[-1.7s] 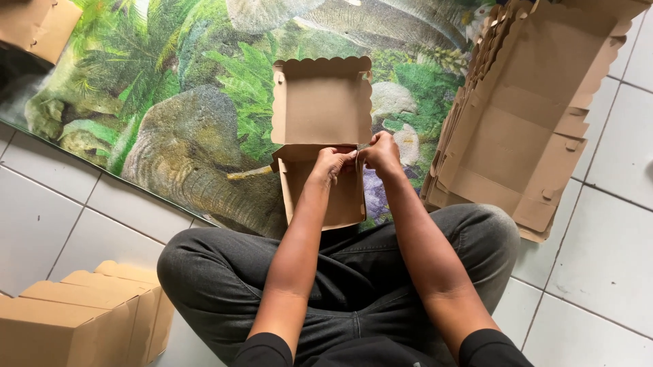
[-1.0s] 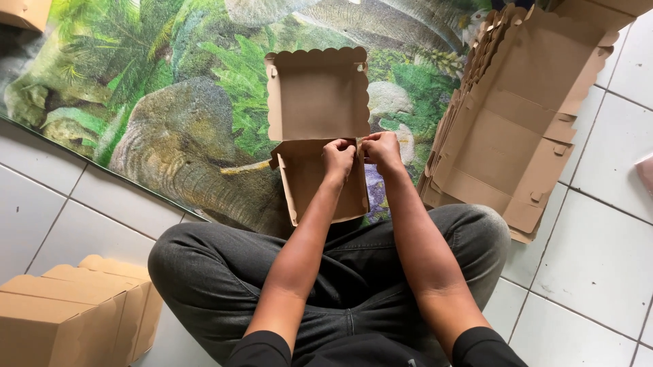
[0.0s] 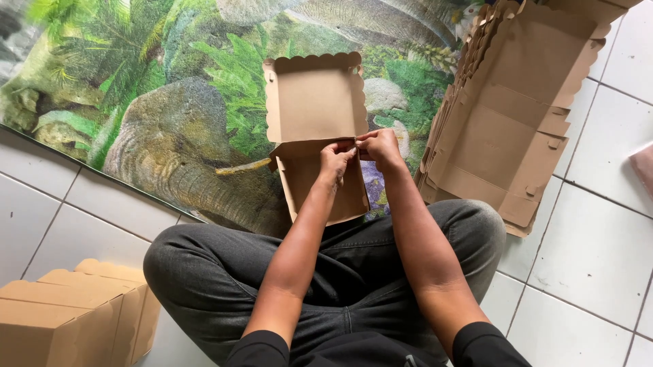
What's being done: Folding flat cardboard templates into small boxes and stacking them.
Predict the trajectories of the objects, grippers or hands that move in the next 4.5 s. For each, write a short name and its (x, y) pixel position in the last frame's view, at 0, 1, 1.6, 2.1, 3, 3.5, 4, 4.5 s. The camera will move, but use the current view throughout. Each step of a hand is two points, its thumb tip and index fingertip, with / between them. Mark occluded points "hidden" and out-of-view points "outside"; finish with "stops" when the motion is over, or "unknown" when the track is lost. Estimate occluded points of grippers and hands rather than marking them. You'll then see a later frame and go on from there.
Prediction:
brown cardboard box with scalloped lid: (317, 141) (329, 139) (333, 137) (340, 139) (345, 144) (342, 140) (339, 131) (336, 134)
left hand: (359, 147)/(354, 140) (282, 147)/(270, 150) (297, 171)/(285, 156) (297, 170)/(281, 161) (299, 156)/(295, 158) (304, 152)/(301, 156) (297, 149)/(299, 144) (297, 164)/(298, 157)
right hand: (355, 142)/(356, 137) (372, 138)/(373, 130) (295, 159)/(276, 151) (292, 145)/(288, 149) (311, 151)/(304, 147) (315, 167)/(316, 156) (301, 137)/(302, 140) (305, 157)/(303, 155)

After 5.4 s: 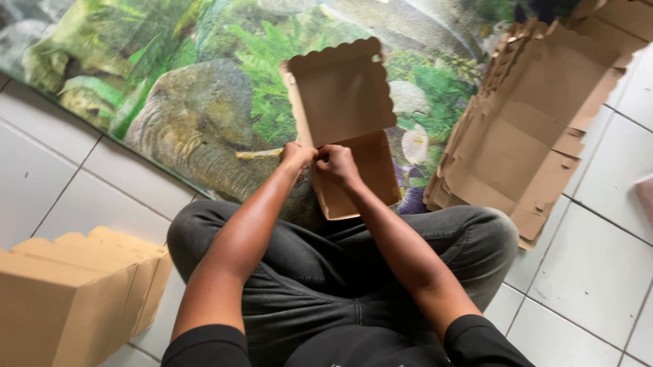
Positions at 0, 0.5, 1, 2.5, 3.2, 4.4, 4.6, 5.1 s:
brown cardboard box with scalloped lid: (347, 135) (347, 134) (350, 139) (349, 138) (345, 138) (357, 141) (359, 141) (367, 117)
left hand: (321, 163)/(311, 155) (312, 158)/(303, 149) (305, 153)/(305, 149) (320, 155)/(311, 154) (306, 155)/(310, 156) (384, 64)/(375, 59) (381, 76)/(378, 75) (391, 59)/(390, 65)
right hand: (319, 160)/(316, 156) (316, 163)/(316, 157) (313, 158)/(311, 153) (319, 164)/(309, 163) (415, 85)/(416, 82) (393, 69)/(392, 61) (386, 72)/(390, 60) (390, 66)/(394, 52)

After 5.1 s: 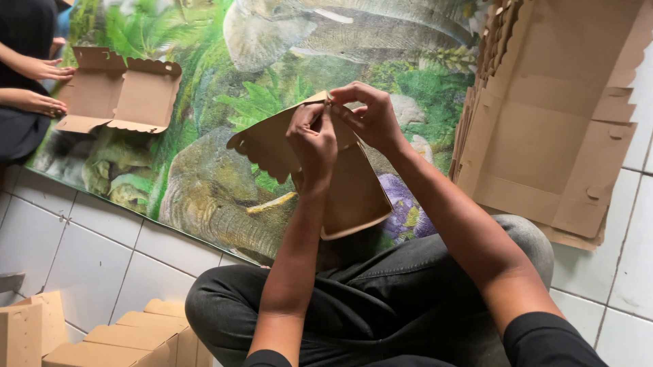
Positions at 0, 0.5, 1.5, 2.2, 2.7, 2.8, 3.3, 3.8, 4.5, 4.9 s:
brown cardboard box with scalloped lid: (324, 165) (317, 161) (316, 157) (317, 157) (316, 158) stops
left hand: (328, 104)/(330, 110) (334, 111)/(340, 124) (340, 118)/(344, 120) (336, 115)/(345, 117) (336, 120)/(345, 119) (336, 121)/(344, 119) (341, 121)/(343, 119) (349, 118)/(348, 120) (339, 125)/(343, 124) (335, 124)/(338, 121)
right hand: (334, 108)/(332, 95) (342, 118)/(336, 103) (344, 112)/(350, 101) (343, 115)/(350, 103) (350, 114)/(363, 109) (352, 114)/(363, 109) (348, 120)/(358, 111) (347, 115)/(357, 100) (349, 117)/(357, 101) (344, 117)/(354, 96)

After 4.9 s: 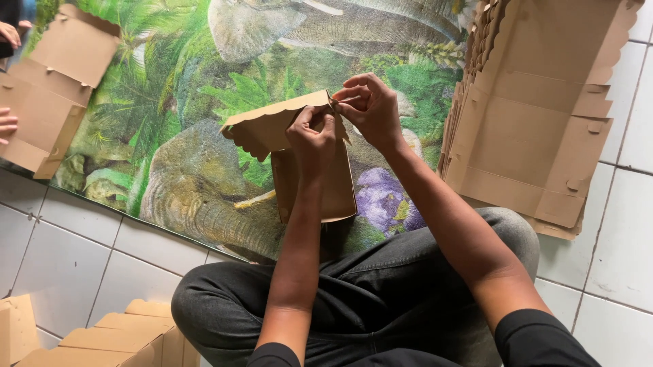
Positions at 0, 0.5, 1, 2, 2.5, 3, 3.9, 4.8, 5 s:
left hand: (327, 114)/(330, 112) (326, 115)/(328, 113) (329, 114)/(329, 111) (335, 114)/(334, 112) (334, 116)/(333, 109) (336, 116)/(334, 113) (325, 121)/(328, 111) (248, 155)/(237, 134) (246, 144)/(238, 127)
right hand: (336, 108)/(346, 86) (334, 106)/(333, 99) (334, 108)/(329, 103) (337, 110)/(329, 102) (339, 111)/(329, 98) (341, 107)/(336, 100) (337, 108)/(333, 102) (338, 102)/(327, 92) (340, 100)/(335, 93)

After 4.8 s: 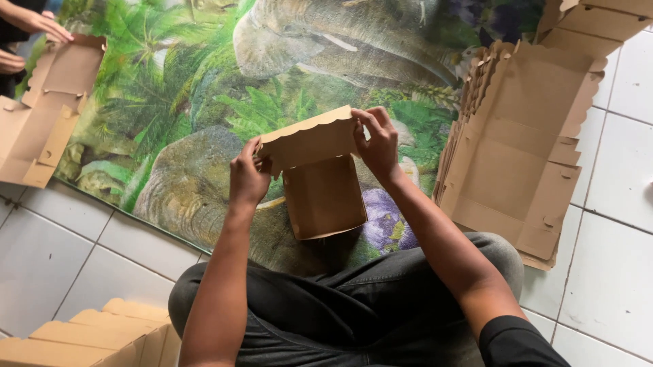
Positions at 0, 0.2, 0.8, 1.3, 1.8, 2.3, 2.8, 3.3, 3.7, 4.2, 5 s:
left hand: (270, 158)/(264, 137) (270, 148)/(265, 132) (265, 144)/(259, 134) (258, 140)/(253, 131) (259, 142)/(256, 135) (261, 142)/(257, 132) (264, 140)/(258, 132) (265, 143)/(257, 134) (262, 145)/(259, 138) stops
right hand: (359, 121)/(352, 111) (361, 119)/(358, 113) (353, 113)/(352, 109) (307, 136)/(313, 120) (264, 141)/(273, 135) (268, 141)/(270, 130) (270, 142)/(271, 130) (265, 145)/(267, 132) (269, 146)/(266, 132) (271, 144)/(275, 134) (270, 141)/(267, 139)

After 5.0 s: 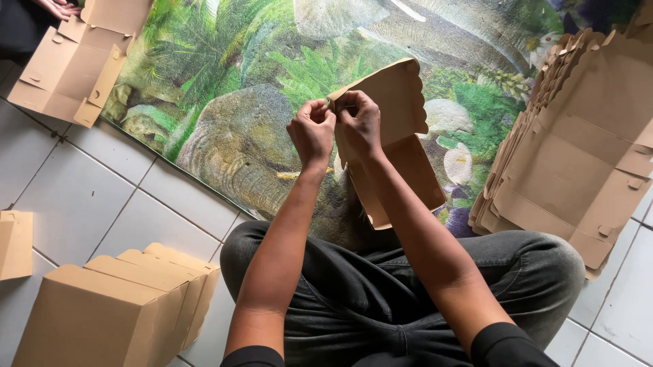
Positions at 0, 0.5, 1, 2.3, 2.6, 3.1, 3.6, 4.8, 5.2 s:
left hand: (329, 113)/(327, 104) (340, 114)/(337, 107) (326, 112)/(331, 115) (336, 123)/(344, 111) (354, 169)/(345, 144) (344, 157)/(334, 156) (347, 155)/(341, 156) (349, 156)/(335, 158) (347, 160)/(338, 134)
right hand: (339, 106)/(337, 103) (340, 102)/(337, 97) (395, 108)/(387, 105) (438, 115)/(433, 105) (424, 152)/(427, 144) (411, 163)/(421, 148) (411, 164)/(419, 162) (413, 157)/(422, 157) (414, 165)/(423, 135)

